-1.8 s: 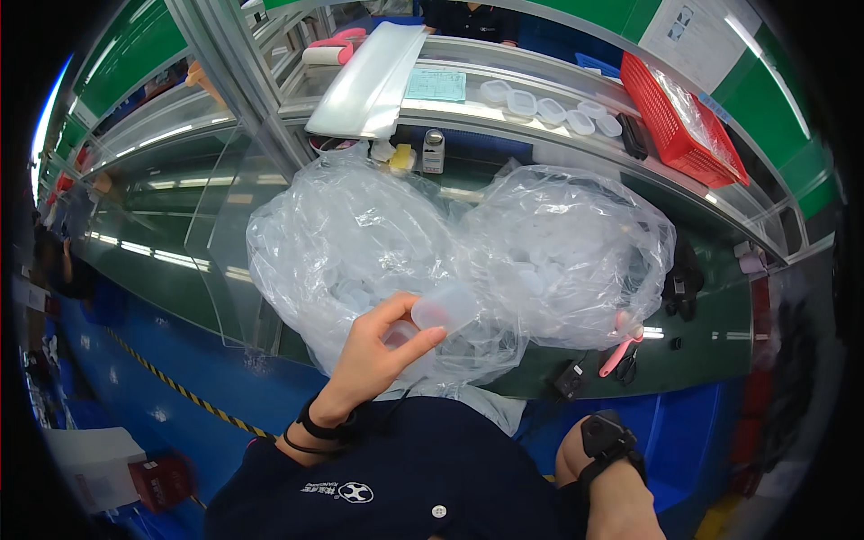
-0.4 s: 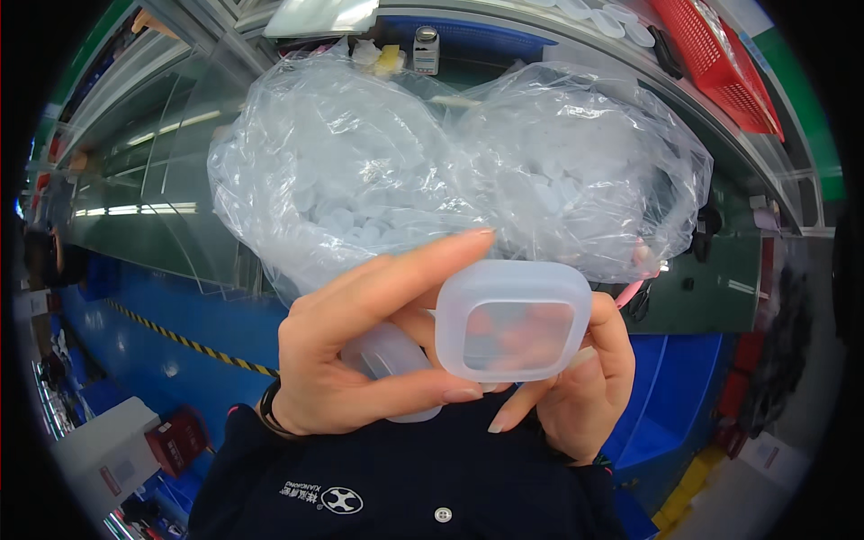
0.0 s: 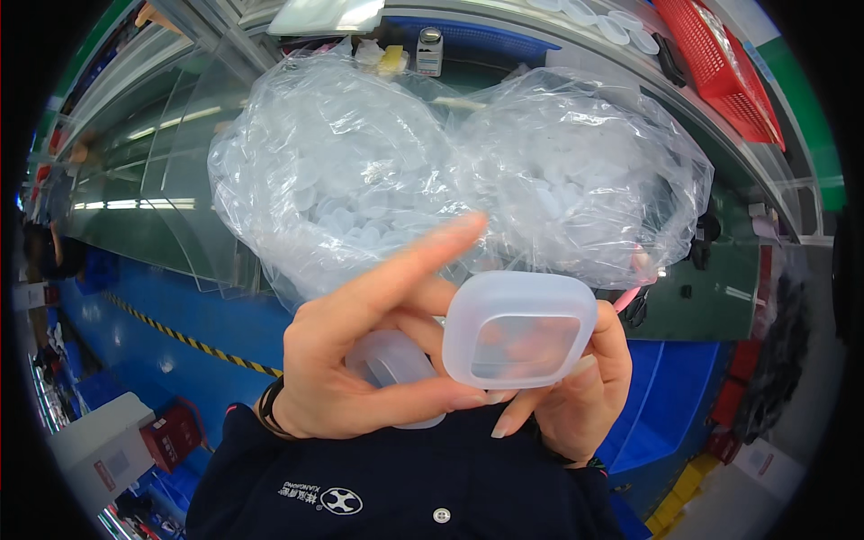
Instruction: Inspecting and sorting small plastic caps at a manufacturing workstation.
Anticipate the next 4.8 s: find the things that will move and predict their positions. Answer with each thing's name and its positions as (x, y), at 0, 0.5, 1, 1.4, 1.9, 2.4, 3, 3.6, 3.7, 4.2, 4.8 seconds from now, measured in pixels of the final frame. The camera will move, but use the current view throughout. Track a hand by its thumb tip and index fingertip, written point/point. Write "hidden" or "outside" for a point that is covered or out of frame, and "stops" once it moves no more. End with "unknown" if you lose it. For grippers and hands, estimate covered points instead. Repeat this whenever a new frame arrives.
translucent plastic cap: (518, 329) (506, 326) (466, 335) (491, 343) (510, 335) (528, 352) (526, 410) (517, 406) (533, 421) (537, 406) (538, 419)
translucent plastic cap: (396, 371) (399, 365) (379, 339) (384, 354) (389, 380) (393, 333) (501, 331) (497, 330) (520, 349) (514, 328) (525, 331)
left hand: (481, 399)/(468, 242) (428, 331)/(441, 260) (479, 357)/(457, 278) (410, 295)/(431, 304) (471, 399)/(455, 250) (301, 205)/(407, 158) (422, 344)/(440, 304) (435, 280)/(459, 260) (429, 312)/(451, 301) (459, 387)/(467, 251) (410, 325)/(389, 277)
right hand: (573, 366)/(547, 307) (524, 368)/(577, 238) (496, 386)/(570, 239) (534, 377)/(574, 231) (543, 385)/(598, 234) (550, 312)/(518, 274) (513, 384)/(515, 338) (499, 373)/(520, 335) (512, 392)/(531, 348) (533, 369)/(536, 333) (529, 387)/(525, 334)

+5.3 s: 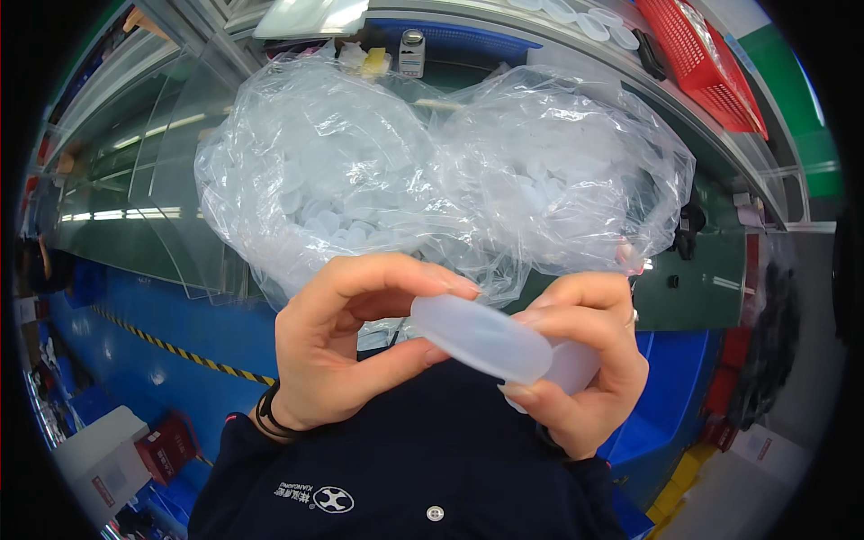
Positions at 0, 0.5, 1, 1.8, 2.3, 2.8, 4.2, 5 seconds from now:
translucent plastic cap: (572, 366) (569, 303) hidden hidden hidden hidden hidden hidden
translucent plastic cap: (481, 339) (516, 262) hidden hidden hidden hidden hidden hidden
left hand: (445, 358)/(435, 274) (420, 274)/(420, 219) (381, 222)/(358, 192) (397, 250)/(383, 212) (399, 254)/(385, 216) (399, 254)/(385, 217) (400, 254)/(386, 218) (297, 505)/(320, 315)
right hand: (496, 386)/(527, 318) (546, 277)/(560, 249) (568, 204)/(593, 175) unknown

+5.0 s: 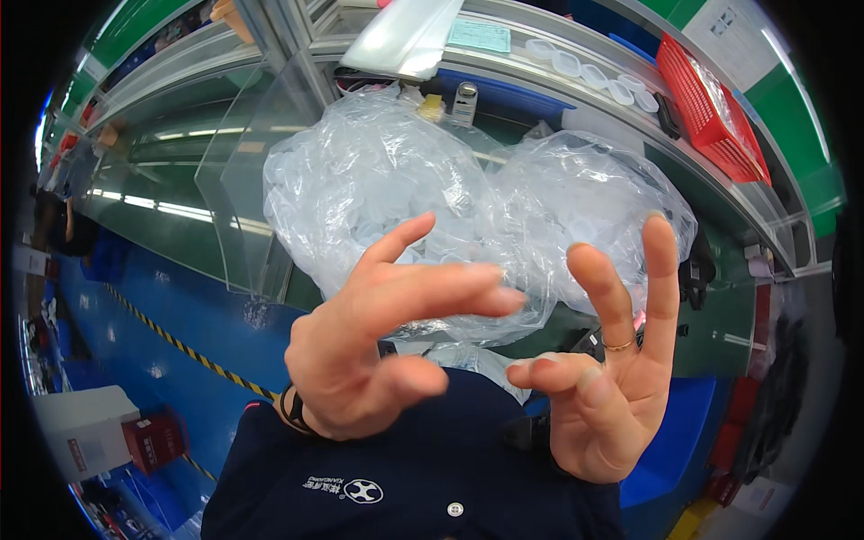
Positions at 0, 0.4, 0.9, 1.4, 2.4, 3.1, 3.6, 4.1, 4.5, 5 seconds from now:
left hand: (438, 369)/(459, 252) (445, 451)/(442, 351) (233, 280)/(238, 281) (261, 338)/(246, 316) (412, 341)/(410, 311) (421, 310)/(425, 278) (413, 322)/(414, 294) (390, 228)/(388, 227) (390, 171)/(376, 137) (394, 211)/(392, 185)
right hand: (590, 375)/(636, 242) (543, 407)/(613, 251) (529, 400)/(587, 240) unknown

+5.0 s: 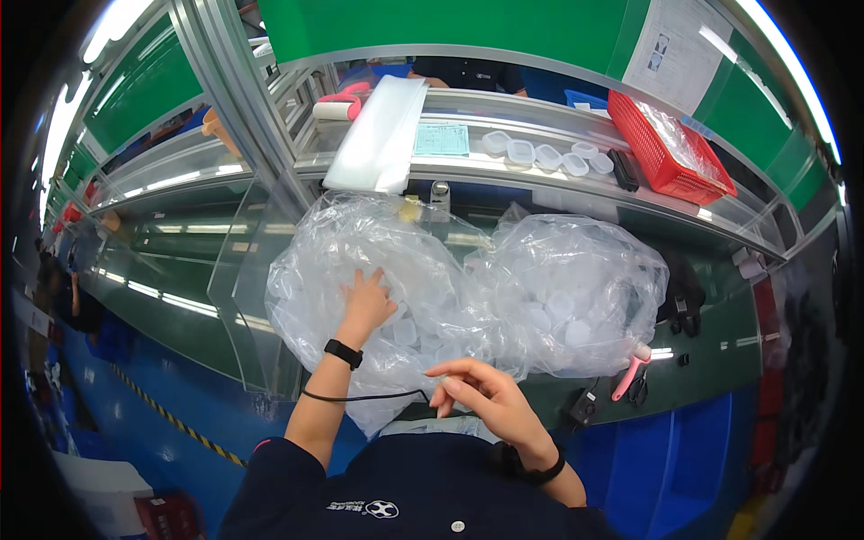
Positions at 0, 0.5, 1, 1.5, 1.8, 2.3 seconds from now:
translucent plastic cap: hidden hidden (418, 329) (450, 356) (453, 381) (453, 379)
translucent plastic cap: hidden hidden (401, 367) (364, 332) (392, 355) (399, 383)
translucent plastic cap: hidden hidden hidden hidden (375, 398) (399, 419)
left hand: (391, 311)/(387, 286) (384, 340)/(381, 316) (421, 365)/(418, 341) (368, 340)/(367, 340) (394, 362)/(397, 343) (428, 396)/(429, 362)
right hand: (453, 385)/(432, 372) (432, 379)/(425, 366) (436, 340)/(422, 326) (454, 373)/(467, 318) (458, 410)/(470, 338) (463, 399)/(469, 350)

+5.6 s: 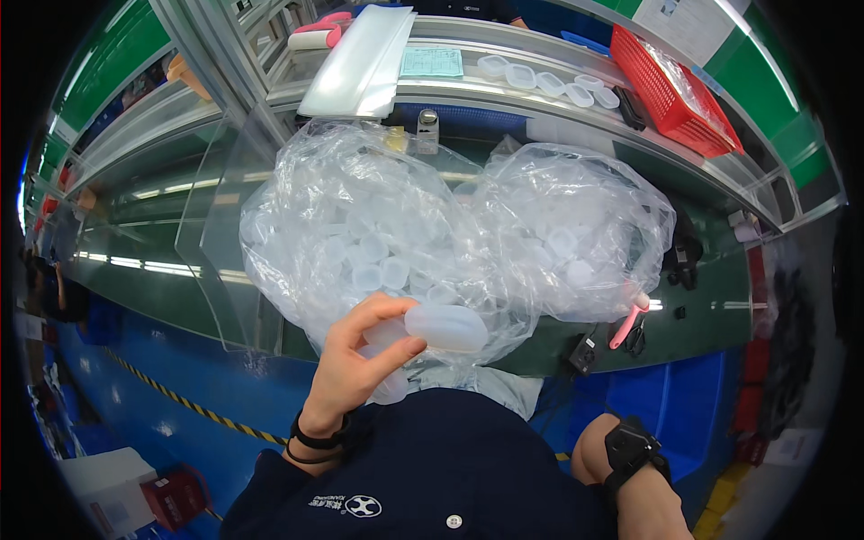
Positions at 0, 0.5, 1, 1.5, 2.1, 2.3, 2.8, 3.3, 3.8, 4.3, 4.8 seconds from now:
translucent plastic cap: (447, 328) (489, 344) (493, 357) (489, 353) (479, 343) (495, 345) (500, 384) (507, 370) (513, 356) (516, 407) (525, 413)
translucent plastic cap: (385, 337) (412, 342) (382, 373) (412, 365) (447, 391) (444, 384) (424, 372) (420, 380) (447, 383) (468, 350) (487, 355)
translucent plastic cap: (387, 386) (379, 395) (369, 406) (409, 402) (412, 406) (425, 420) (424, 406) (411, 419) (422, 408) (428, 387) (423, 390)
left hand: (421, 348)/(420, 314) (447, 359)/(453, 338) (401, 375)/(404, 322) (465, 409)/(460, 300) (441, 366)/(449, 330) (464, 383)/(457, 346) (467, 385)/(477, 335) (453, 401)/(463, 346) (449, 377)/(457, 334) (487, 393)/(461, 295) (482, 405)/(463, 302)

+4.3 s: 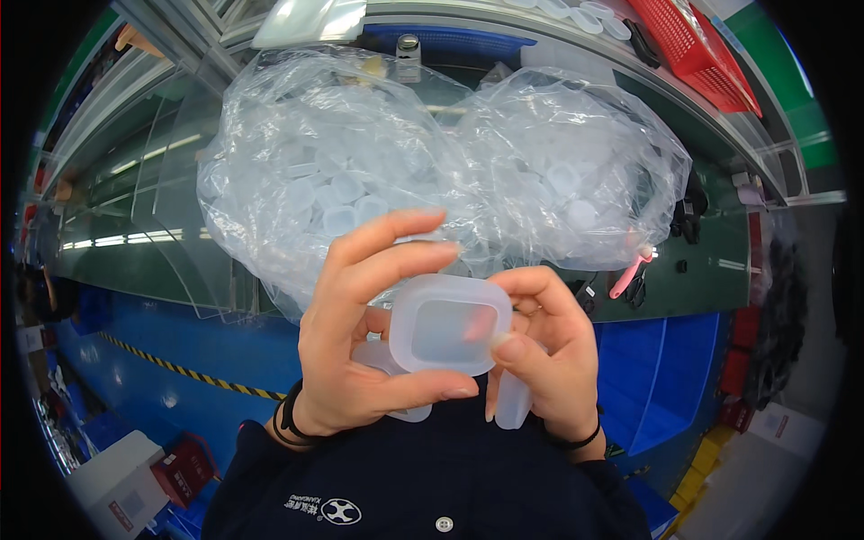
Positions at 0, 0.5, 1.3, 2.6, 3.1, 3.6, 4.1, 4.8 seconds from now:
translucent plastic cap: (513, 397) (525, 410) (499, 413) (535, 417) (555, 399) (575, 381) (537, 344) (561, 408)
translucent plastic cap: (450, 324) (476, 332) (467, 343) (472, 358) (511, 336) (508, 320) (486, 319) (504, 350)
translucent plastic cap: (394, 382) (388, 385) (280, 351) (379, 416) (439, 393) (421, 381) (409, 388) (426, 413)
left hand: (476, 382)/(436, 251) (469, 396)/(439, 260) (260, 292)/(266, 287) (450, 428)/(401, 285) (474, 344)/(494, 297) (482, 383)/(473, 251) (463, 364)/(448, 272) (479, 407)/(467, 291)
right hand: (488, 341)/(476, 291) (519, 366)/(510, 284) (490, 374)/(496, 313) (563, 351)/(513, 314) (573, 337)/(512, 265) (550, 366)/(532, 269) (541, 286)/(535, 273) (506, 410)/(516, 292)

